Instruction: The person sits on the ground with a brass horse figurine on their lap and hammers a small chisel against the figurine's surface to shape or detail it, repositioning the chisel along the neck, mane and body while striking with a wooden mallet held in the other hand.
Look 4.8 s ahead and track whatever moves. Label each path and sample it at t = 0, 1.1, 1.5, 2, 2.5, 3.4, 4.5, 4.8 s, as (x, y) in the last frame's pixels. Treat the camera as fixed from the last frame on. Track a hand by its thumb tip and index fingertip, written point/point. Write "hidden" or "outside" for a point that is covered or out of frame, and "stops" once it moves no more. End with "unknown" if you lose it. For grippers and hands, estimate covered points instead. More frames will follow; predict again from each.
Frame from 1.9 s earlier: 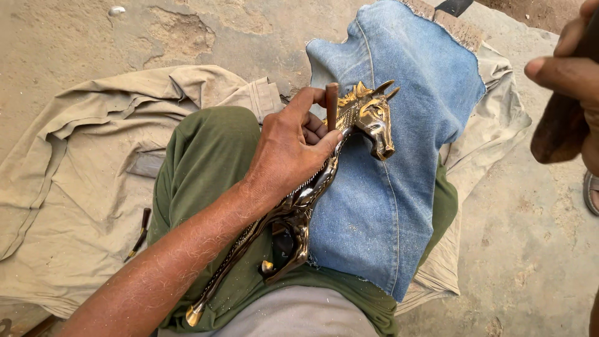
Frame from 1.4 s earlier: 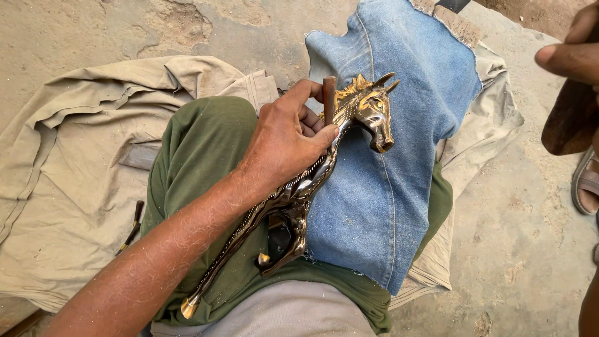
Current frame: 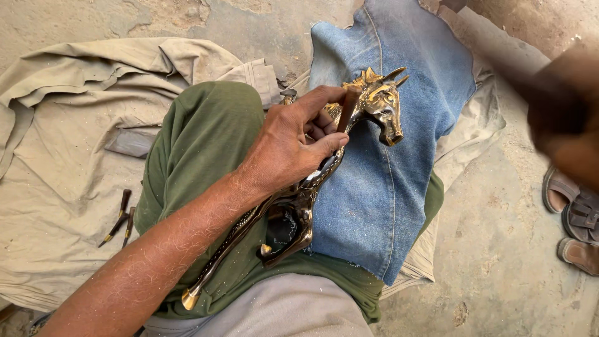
small wooden-handled chisel: (347, 110) (347, 119) (350, 123) (354, 126) (351, 131) (366, 181) (373, 178) (377, 183)
dark wooden mallet stick: (524, 80) (500, 99) (575, 162) (564, 178) (542, 190) (460, 245) (463, 235) (484, 250)
left hand: (344, 139)/(350, 92) (344, 147)/(348, 100) (344, 152)/(354, 108) (344, 155)/(355, 113) (337, 161)/(356, 113) (337, 189)/(372, 172) (375, 181)/(374, 174) (376, 186)/(379, 176)
right hand: (526, 126)/(523, 93) (520, 129)/(536, 119) (539, 110)/(548, 114) (537, 132)/(545, 145) (527, 147)/(539, 146) (390, 261)/(413, 239) (401, 254)/(416, 251) (408, 258)/(422, 256)

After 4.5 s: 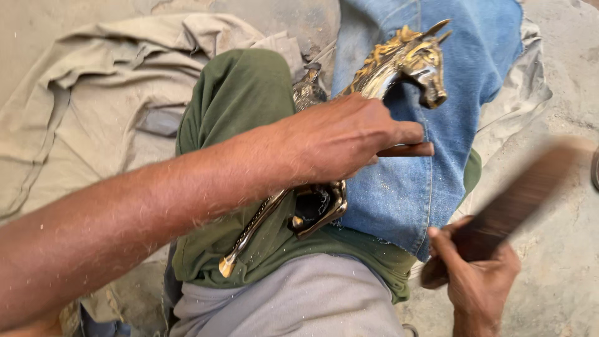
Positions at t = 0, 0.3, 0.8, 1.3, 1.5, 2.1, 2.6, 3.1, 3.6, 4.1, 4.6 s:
small wooden-handled chisel: (404, 151) (410, 156) (407, 162) (400, 168) (401, 162) (395, 157) (384, 152) (385, 150) (349, 98) (395, 172) (393, 192)
dark wooden mallet stick: (501, 213) (525, 229) (476, 209) (483, 218) (477, 209) (570, 219) (488, 196) (492, 187) (513, 202) (453, 225) (473, 250)
left hand: (407, 153)/(406, 147) (408, 158)/(411, 149) (409, 167)/(418, 155) (374, 179)/(421, 169) (372, 177)/(421, 157) (370, 169)/(417, 145) (366, 164)/(400, 137) (364, 163)/(404, 134) (328, 111)/(352, 94) (365, 169)/(395, 166) (404, 206)/(375, 181)
right hand: (431, 234)/(447, 230) (438, 238)/(454, 236) (437, 239)/(453, 238) (451, 243)/(470, 241) (452, 242)/(472, 240) (482, 236)/(505, 231) (502, 235)/(530, 222) (495, 219)/(525, 226) (441, 247)/(470, 218) (383, 255)/(408, 242) (380, 238)/(397, 236)

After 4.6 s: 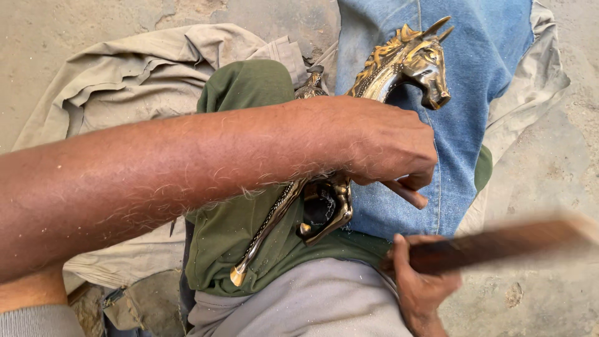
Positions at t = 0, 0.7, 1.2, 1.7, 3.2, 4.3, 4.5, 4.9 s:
small wooden-handled chisel: (403, 192) (402, 190) (401, 185) (397, 191) (407, 184) (416, 170) (410, 170) (360, 66)
dark wooden mallet stick: (491, 248) (501, 280) (492, 253) (437, 211) (504, 265) (517, 232) outside (483, 228)
left hand: (415, 206)/(385, 181) (384, 188)/(385, 183) (378, 182)/(378, 176) (399, 202)/(393, 186) (376, 174)/(387, 170) (382, 174)/(417, 168) (382, 179)/(413, 168) (352, 108)/(370, 50)
right hand: (394, 238)/(411, 236) (403, 237)/(419, 236) (392, 234)/(404, 236) (391, 232)/(406, 231) (427, 259)/(444, 267) (482, 260)/(509, 261) (512, 260)/(519, 266) (429, 249)/(443, 242)

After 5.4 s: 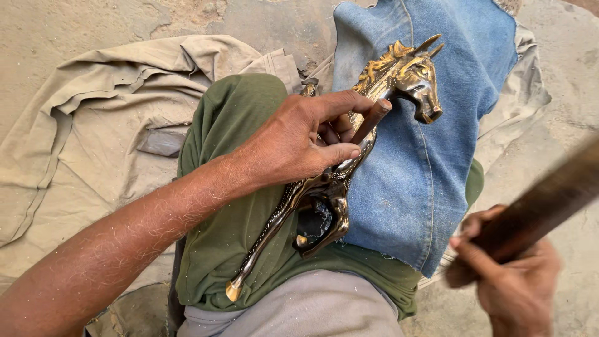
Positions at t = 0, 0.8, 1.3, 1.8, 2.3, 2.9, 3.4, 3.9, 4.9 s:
small wooden-handled chisel: (370, 123) (372, 145) (358, 152) (365, 136) (348, 151) (361, 95) (346, 88) (345, 99) (339, 92)
dark wooden mallet stick: (533, 211) (558, 132) (452, 154) (539, 214) (427, 168) (471, 137) (424, 150) (418, 149) (411, 148)
brass horse figurine: (337, 168) (337, 168) (337, 168) (330, 175) (319, 172) (323, 163) (326, 159) stops
left hand: (354, 155)/(383, 105) (356, 168)/(384, 122) (344, 171)/(369, 132) (352, 165)/(376, 121) (331, 172)/(357, 142) (352, 117)/(372, 83) (334, 118)/(353, 73) (332, 120)/(359, 85) (338, 110)/(349, 81)
right hand: (453, 237)/(477, 216) (528, 193)/(535, 174) (520, 193)/(526, 170) (502, 197)/(530, 170) (459, 213)/(472, 189) (448, 196)/(471, 177) (435, 200)/(457, 176) (431, 200)/(451, 174) (433, 194)/(454, 179)

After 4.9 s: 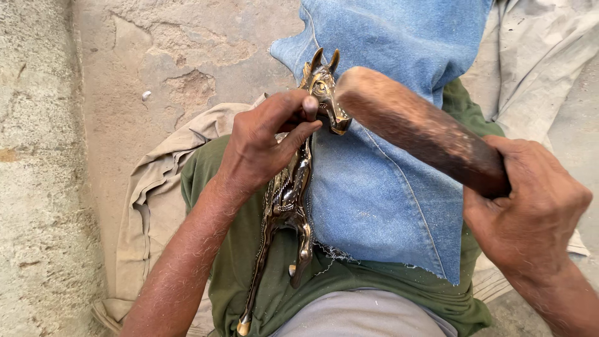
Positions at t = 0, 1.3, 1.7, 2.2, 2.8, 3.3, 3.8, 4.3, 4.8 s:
small wooden-handled chisel: (310, 110) (314, 97) (322, 103) (316, 95) (314, 99) (309, 98) (303, 106) (303, 109) (273, 113)
dark wooden mallet stick: (423, 129) (542, 85) (421, 113) (540, 81) (546, 76) (464, 70) (543, 76) (487, 64) (470, 107)
left hand: (319, 125)/(312, 97) (319, 120)/(318, 80) (320, 123)/(324, 82) (319, 125)/(321, 74) (316, 128)/(317, 79) (314, 125)/(313, 77) (312, 134)/(301, 93) (308, 136)/(301, 90) (283, 141)/(269, 104)
right hand: (474, 171)/(489, 147) (474, 150)/(494, 137) (466, 157)/(483, 132) (470, 148)/(491, 122) (470, 143)/(492, 117) (473, 149)/(491, 120) (478, 137)/(508, 119) (465, 111)/(481, 80) (435, 164)/(450, 136)

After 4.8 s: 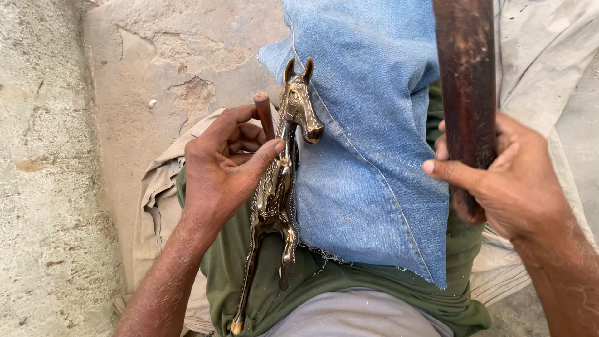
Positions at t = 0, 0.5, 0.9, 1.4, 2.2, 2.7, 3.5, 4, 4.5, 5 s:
small wooden-handled chisel: (266, 117) (283, 123) (293, 118) (297, 127) (313, 139) (312, 143) (302, 149) (311, 154) (299, 157) (319, 165)
dark wooden mallet stick: (467, 103) (503, 87) (467, 62) (487, 61) (463, 90) (541, 95) (520, 87) (552, 160) (546, 157) (412, 168)
left hand: (277, 145)/(262, 109) (293, 152)/(282, 114) (301, 151)/(289, 113) (307, 155)/(295, 109) (313, 161)/(308, 122) (313, 163)/(308, 126) (308, 168)/(302, 133) (314, 170)/(315, 138) (309, 175)/(301, 144) (317, 179)/(320, 152)
right hand: (431, 163)/(447, 134) (439, 172)/(452, 120) (446, 129)/(461, 92) (444, 140)/(457, 109) (450, 167)/(460, 143) (442, 162)/(461, 150) (463, 170)/(484, 157) (441, 192)/(457, 187) (469, 207)/(512, 173) (457, 221)/(477, 216)

